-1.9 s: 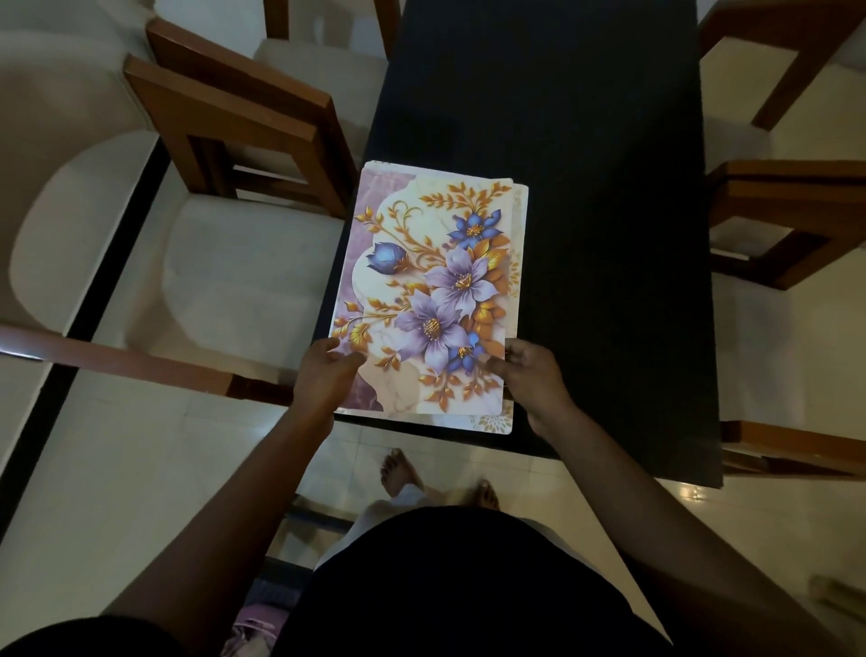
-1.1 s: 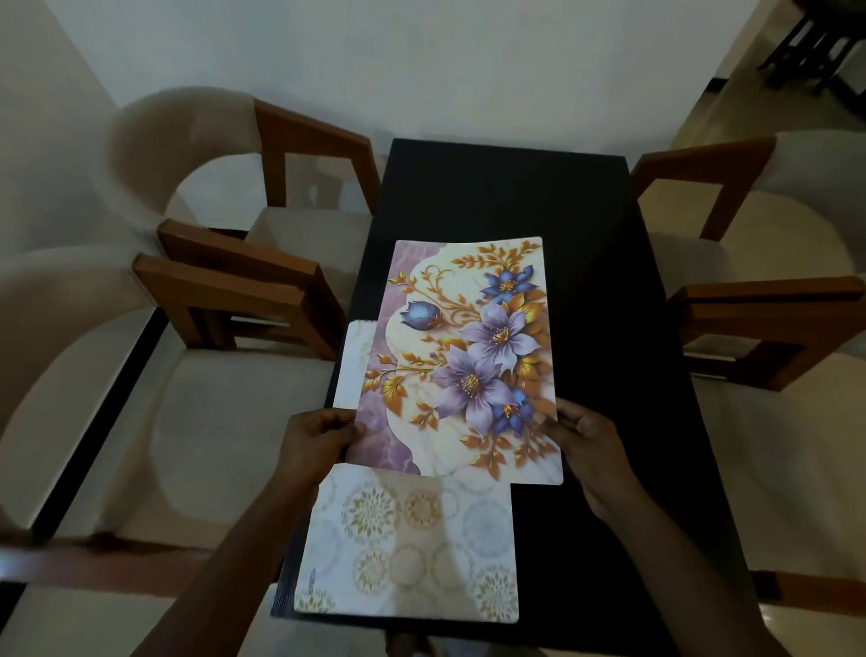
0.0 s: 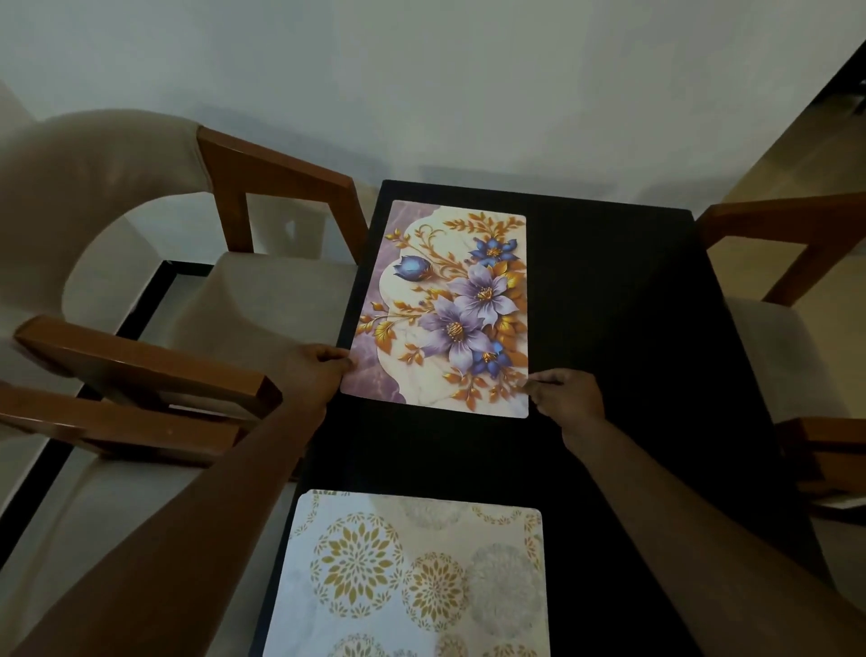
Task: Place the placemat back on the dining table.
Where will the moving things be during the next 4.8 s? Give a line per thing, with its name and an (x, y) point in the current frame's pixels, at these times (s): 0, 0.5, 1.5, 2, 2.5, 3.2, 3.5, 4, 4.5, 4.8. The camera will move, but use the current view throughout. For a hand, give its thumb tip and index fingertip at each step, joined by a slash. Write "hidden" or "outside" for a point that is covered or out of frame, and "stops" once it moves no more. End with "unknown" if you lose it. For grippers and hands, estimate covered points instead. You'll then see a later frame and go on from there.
white placemat with gold circles: (410, 616) (410, 616) (410, 616) (410, 616) (410, 616) (401, 648) (466, 583) (611, 391) (607, 321) (607, 318)
left hand: (353, 360)/(351, 356) (356, 362)/(352, 363) (349, 367)/(342, 359) outside/(302, 652) outside outside outside (551, 536)/(556, 515) (563, 389)/(551, 381) (556, 385)/(550, 382)
right hand: (520, 386)/(524, 380) (518, 385)/(526, 382) (522, 387)/(535, 381) outside outside outside outside (826, 577)/(833, 575) (750, 408)/(751, 405) (746, 407)/(750, 408)

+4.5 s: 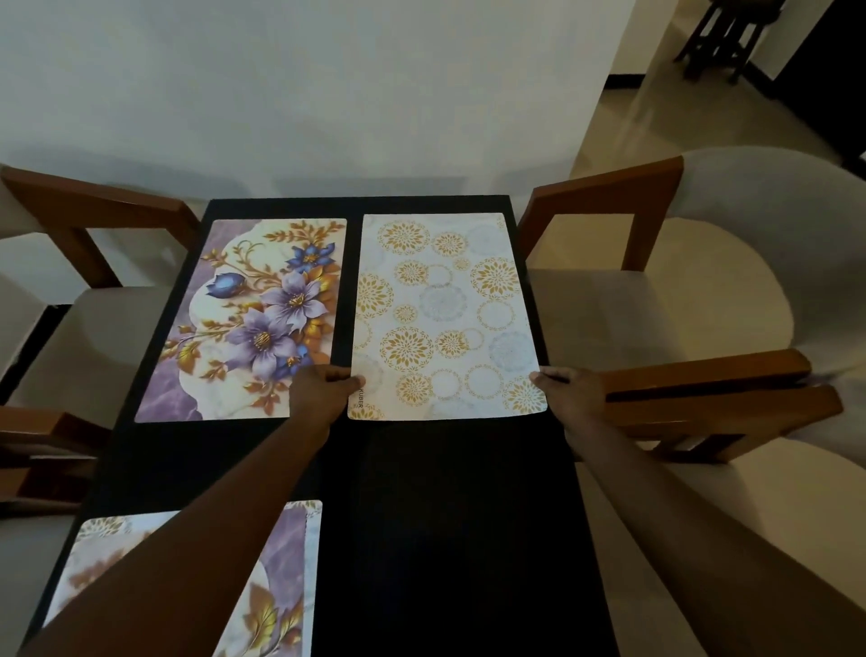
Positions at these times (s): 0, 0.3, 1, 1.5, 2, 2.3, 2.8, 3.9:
purple floral placemat: (237, 623) (237, 623) (237, 623) (237, 623) (237, 623) (237, 623) (235, 655) (473, 578)
left hand: (360, 381)/(353, 375) (359, 378)/(352, 376) (360, 380)/(351, 380) (360, 383)/(345, 380) outside outside outside outside
right hand: (529, 373)/(538, 370) (529, 373)/(538, 373) (530, 372)/(536, 374) (529, 378)/(547, 379) outside outside outside outside

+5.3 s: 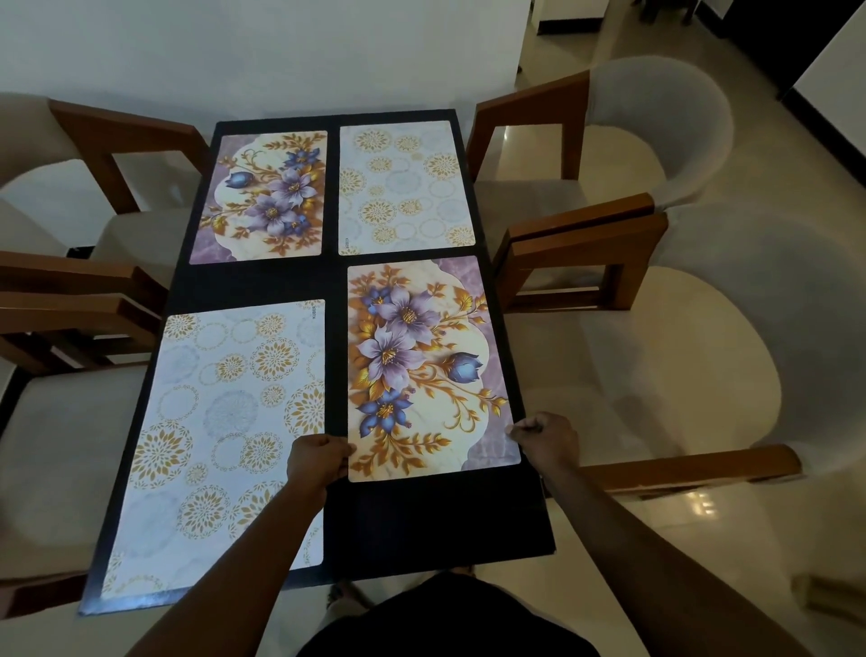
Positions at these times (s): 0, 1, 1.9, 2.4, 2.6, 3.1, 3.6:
white placemat with gold circles: (230, 436) (230, 436) (225, 415) (248, 382) stops
left hand: (350, 451)/(349, 450) (162, 526)/(148, 513) (118, 499)/(123, 494) (148, 449)/(145, 448) stops
right hand: (509, 428)/(513, 434) (351, 500)/(351, 492) (286, 481)/(299, 459) (319, 440)/(335, 437) (324, 439)/(337, 436) (323, 441)/(331, 440) (322, 441)/(332, 445)

